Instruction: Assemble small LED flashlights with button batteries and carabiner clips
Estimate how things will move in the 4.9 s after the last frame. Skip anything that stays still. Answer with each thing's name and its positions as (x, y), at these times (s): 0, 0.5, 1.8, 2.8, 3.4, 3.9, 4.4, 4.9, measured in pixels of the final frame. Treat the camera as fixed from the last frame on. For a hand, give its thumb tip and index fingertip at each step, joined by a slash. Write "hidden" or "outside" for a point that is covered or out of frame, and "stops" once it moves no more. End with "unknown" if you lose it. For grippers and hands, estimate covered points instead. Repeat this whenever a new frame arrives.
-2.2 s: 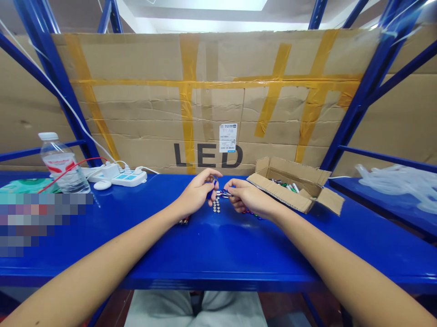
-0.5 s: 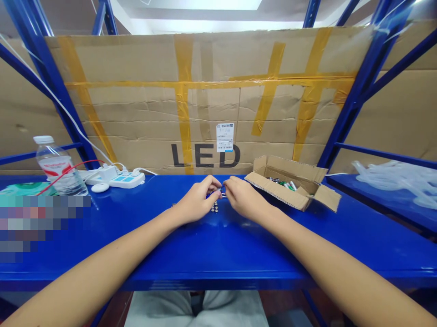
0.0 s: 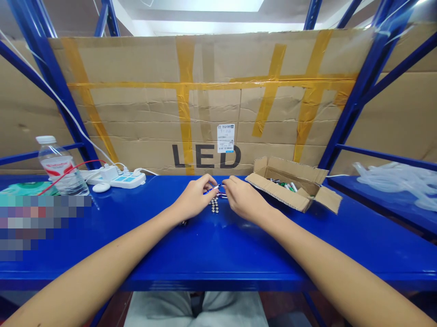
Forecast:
blue mini flashlight: (214, 189) (218, 186) (229, 181) (227, 181) (227, 182) (226, 182) (226, 182) (231, 178)
left hand: (218, 190)/(216, 187) (217, 188)/(219, 184) (191, 158)/(212, 168) (191, 160)/(211, 169) stops
right hand: (227, 187)/(223, 191) (225, 190)/(221, 195) (232, 183)/(225, 183) (230, 184)/(223, 183) (231, 184)/(224, 184) (230, 184)/(224, 185) (230, 184)/(224, 185) (233, 181)/(227, 181)

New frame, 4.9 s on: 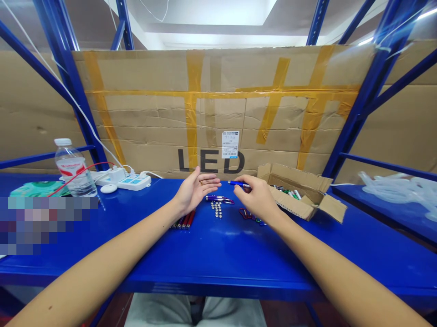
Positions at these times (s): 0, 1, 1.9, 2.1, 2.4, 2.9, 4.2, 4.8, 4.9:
blue mini flashlight: (236, 183) (233, 185) (220, 188) (217, 183) (215, 189) (216, 184) (216, 196) stops
left hand: (199, 166)/(217, 175) (199, 166)/(217, 176) (219, 190)/(220, 187) (213, 185)/(215, 184) (211, 188)/(213, 188) (213, 187)/(214, 186) (213, 195)/(215, 195) stops
right hand: (237, 187)/(232, 186) (235, 188)/(230, 190) (225, 190)/(222, 184) (226, 187)/(222, 186) (224, 190)/(219, 190) (226, 186)/(222, 187) (226, 196)/(223, 197) stops

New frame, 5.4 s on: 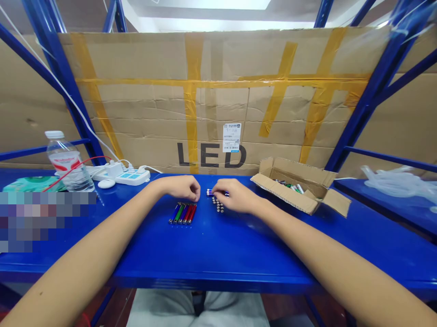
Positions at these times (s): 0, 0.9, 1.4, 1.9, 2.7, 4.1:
red mini flashlight: (193, 213) (196, 220) (230, 201) (234, 189) (232, 193) (232, 192)
left hand: (196, 198)/(197, 201) (198, 202)/(197, 204) (203, 212)/(203, 214) (220, 205)/(221, 207) (212, 208)/(219, 211) (225, 192)/(230, 191)
right hand: (217, 194)/(212, 198) (199, 217)/(197, 220) (236, 210)/(229, 203) (233, 193)/(232, 192) (235, 198)/(231, 196) (234, 196)/(229, 195)

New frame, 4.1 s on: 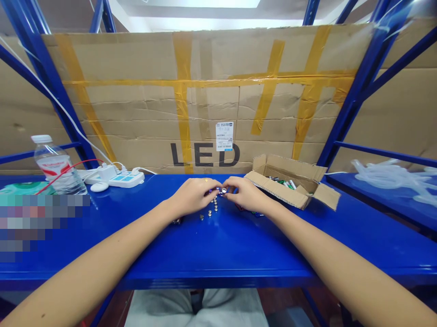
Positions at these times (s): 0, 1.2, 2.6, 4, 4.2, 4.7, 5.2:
small flashlight end cap: (201, 217) (201, 217) hidden (204, 217) (212, 191) (212, 186) (216, 193)
left hand: (217, 191)/(222, 190) (204, 213)/(210, 217) (208, 219)/(210, 219) (198, 215)/(202, 220) (207, 198)/(210, 200) (212, 188)/(214, 189) (215, 195)/(215, 197)
right hand: (226, 194)/(221, 194) (226, 200)/(222, 200) (226, 203)/(222, 201) (224, 197)/(222, 197) (223, 194)/(218, 194) stops

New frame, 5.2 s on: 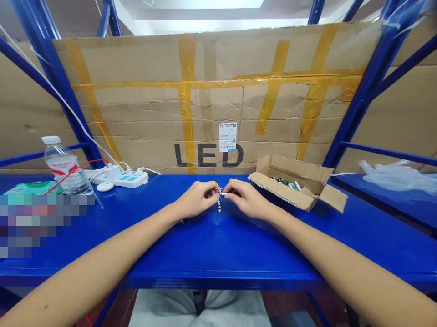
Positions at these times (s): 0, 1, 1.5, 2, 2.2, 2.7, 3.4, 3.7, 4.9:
red mini flashlight: (226, 193) (227, 194) (227, 193) (216, 177) (215, 174) (200, 171) (216, 187) (216, 191) (213, 185)
small carabiner clip: hidden hidden hidden hidden hidden (229, 200) (223, 189) (226, 186) (224, 183)
left hand: (219, 196)/(219, 198) (220, 198)/(221, 199) (219, 195)/(220, 195) (209, 177)/(206, 179) (207, 173)/(202, 175) (193, 166)/(193, 167) (219, 188)/(222, 182) (225, 193)/(225, 183) (218, 186)/(216, 184)
right hand: (226, 194)/(226, 198) (227, 196)/(225, 201) (226, 193)/(222, 195) (239, 205)/(243, 207) (240, 209)/(241, 213) (232, 204)/(235, 209) (228, 194)/(222, 192) (231, 186)/(223, 185) (231, 185)/(224, 182)

